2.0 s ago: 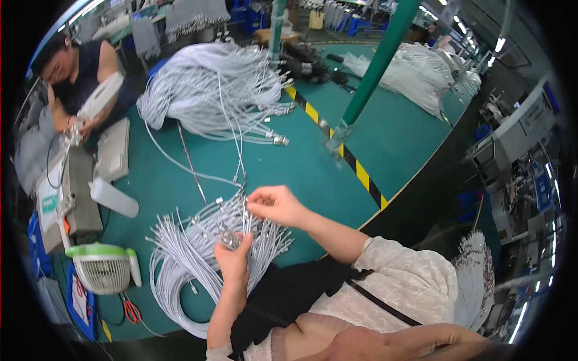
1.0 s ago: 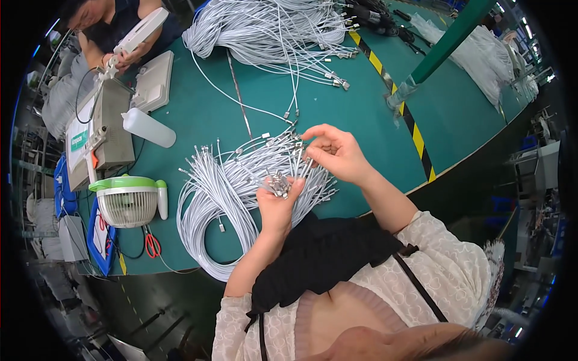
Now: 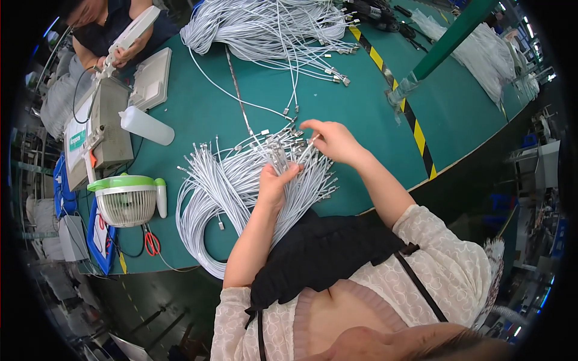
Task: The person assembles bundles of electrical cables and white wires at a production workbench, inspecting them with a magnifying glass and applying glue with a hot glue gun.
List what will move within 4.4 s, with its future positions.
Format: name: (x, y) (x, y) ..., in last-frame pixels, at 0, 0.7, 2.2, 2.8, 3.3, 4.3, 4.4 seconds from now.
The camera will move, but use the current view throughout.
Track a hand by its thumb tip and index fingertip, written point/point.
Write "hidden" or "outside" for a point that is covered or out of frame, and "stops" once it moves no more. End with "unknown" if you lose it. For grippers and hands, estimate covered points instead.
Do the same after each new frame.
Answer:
left hand: (295, 166)/(292, 161) (294, 167)/(290, 163) (299, 175)/(292, 169) (299, 175)/(291, 167) (295, 176)/(287, 168) (301, 176)/(287, 172) (301, 176)/(286, 172)
right hand: (314, 141)/(305, 127) (309, 130)/(305, 121) (313, 131)/(311, 126) (307, 143)/(302, 133) (304, 155)/(299, 138) (308, 147)/(303, 137) (306, 148)/(301, 138)

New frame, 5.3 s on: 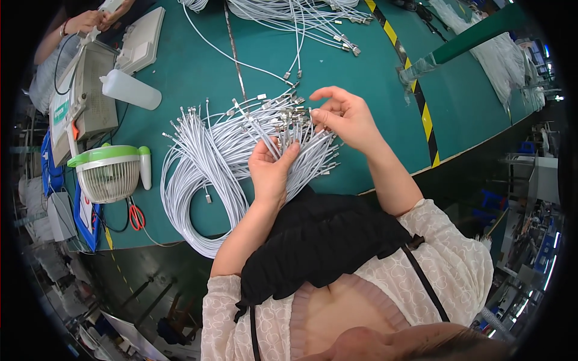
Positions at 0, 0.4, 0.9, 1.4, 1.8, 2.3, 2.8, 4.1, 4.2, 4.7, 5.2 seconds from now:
left hand: (296, 147)/(283, 135) (296, 145)/(285, 138) (301, 152)/(293, 144) (301, 150)/(292, 143) (300, 150)/(287, 149) (295, 151)/(283, 146) (297, 149)/(282, 142) (292, 148)/(284, 143) (295, 148)/(287, 143) (298, 148)/(289, 146) (293, 143)/(286, 141)
right hand: (315, 117)/(311, 99) (325, 121)/(318, 105) (318, 122)/(312, 106) (317, 122)/(311, 109) (314, 120)/(310, 104) (318, 116)/(312, 102) (304, 134)/(298, 110) (313, 112)/(309, 99) (314, 110)/(310, 96) (314, 108)/(309, 101) (311, 117)/(305, 100)

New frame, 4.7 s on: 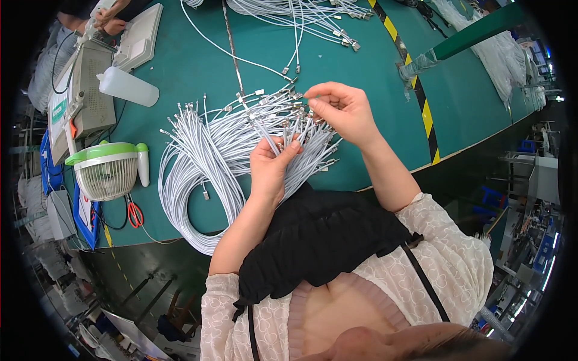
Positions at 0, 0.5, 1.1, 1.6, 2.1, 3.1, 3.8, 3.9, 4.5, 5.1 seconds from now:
left hand: (296, 143)/(287, 141) (291, 139)/(284, 137) (300, 145)/(295, 139) (299, 143)/(287, 132) (296, 144)/(282, 136) (294, 146)/(278, 131) (300, 145)/(287, 141) (299, 146)/(285, 140) (297, 150)/(292, 143) (283, 136)/(275, 128)
right hand: (312, 103)/(307, 96) (309, 112)/(303, 95) (309, 119)/(301, 103) (305, 124)/(298, 106) (306, 127)/(298, 106) (303, 131)/(294, 109) (312, 109)/(305, 98) (314, 109)/(307, 97) (311, 115)/(304, 95) (322, 94)/(317, 79)

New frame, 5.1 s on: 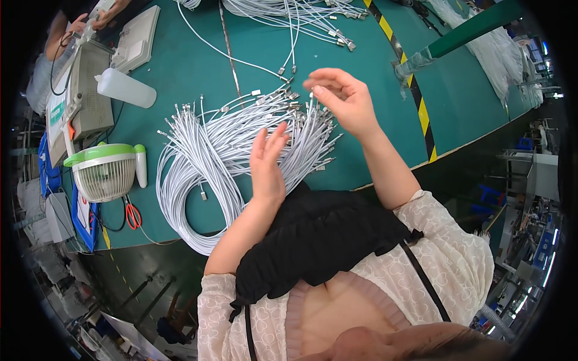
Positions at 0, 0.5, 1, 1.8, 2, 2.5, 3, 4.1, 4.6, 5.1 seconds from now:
bundle of white cables with metal connectors: (304, 152) (291, 173) (282, 189) (320, 161) stops
looped bundle of white cables: (201, 155) (201, 155) (201, 155) (203, 155) (206, 158) (278, 162) (305, 151) (290, 138) (287, 138) (281, 136)
left hand: (279, 136)/(271, 127) (183, 148)/(186, 157) (262, 172)/(264, 157) (236, 182)/(207, 170) (240, 187)/(214, 175) (271, 229)/(272, 214) (334, 155)/(326, 123) (314, 140)/(301, 113) (314, 139)/(301, 113) (308, 133)/(297, 115)
right hand: (317, 93)/(312, 78) (297, 153)/(293, 146) (258, 179)/(255, 167) (275, 148)/(274, 150) (284, 141)/(280, 143) (302, 138)/(300, 134) (324, 133)/(323, 132) (335, 100)/(333, 90) (331, 112)/(326, 93) (319, 118)/(319, 99)

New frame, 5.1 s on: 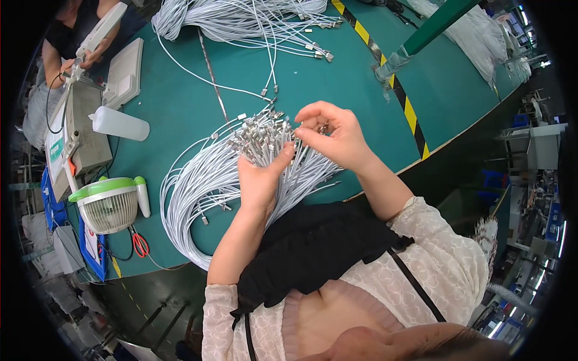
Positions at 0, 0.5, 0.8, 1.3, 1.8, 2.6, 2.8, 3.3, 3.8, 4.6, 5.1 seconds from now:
right hand: (301, 136)/(298, 118) (302, 126)/(299, 109) (303, 123)/(300, 107) (308, 118)/(303, 101) (297, 140)/(290, 116) (300, 138)/(293, 119) (296, 140)/(289, 117) (296, 142)/(289, 119) (303, 128)/(299, 112) stops

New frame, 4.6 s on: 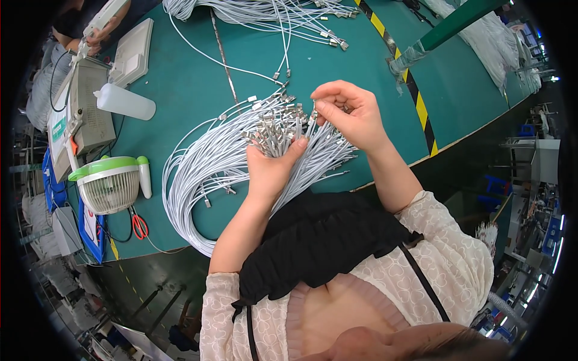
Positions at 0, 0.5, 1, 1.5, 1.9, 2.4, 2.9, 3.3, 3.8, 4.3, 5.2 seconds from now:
looped bundle of white cables: (275, 151) (275, 150) (273, 151) (272, 143) (268, 142) (266, 142) (266, 144) (266, 143) (271, 141) stops
left hand: (304, 141)/(293, 128) (305, 139)/(296, 128) (302, 137)/(293, 124) (298, 133)/(289, 122) (289, 146)/(283, 126) (289, 140)/(279, 121) (290, 139)/(278, 122) (291, 135)/(279, 118) (290, 136)/(282, 121) (297, 132)/(288, 125) (293, 133)/(283, 135)
right hand: (318, 108)/(314, 94) (316, 111)/(311, 94) (313, 106)/(307, 92) (308, 102)/(301, 97) (303, 115)/(295, 101) (300, 127)/(289, 105) (302, 116)/(295, 97) (305, 112)/(297, 98) (300, 111)/(292, 98) (304, 105)/(298, 93) (305, 104)/(301, 92)

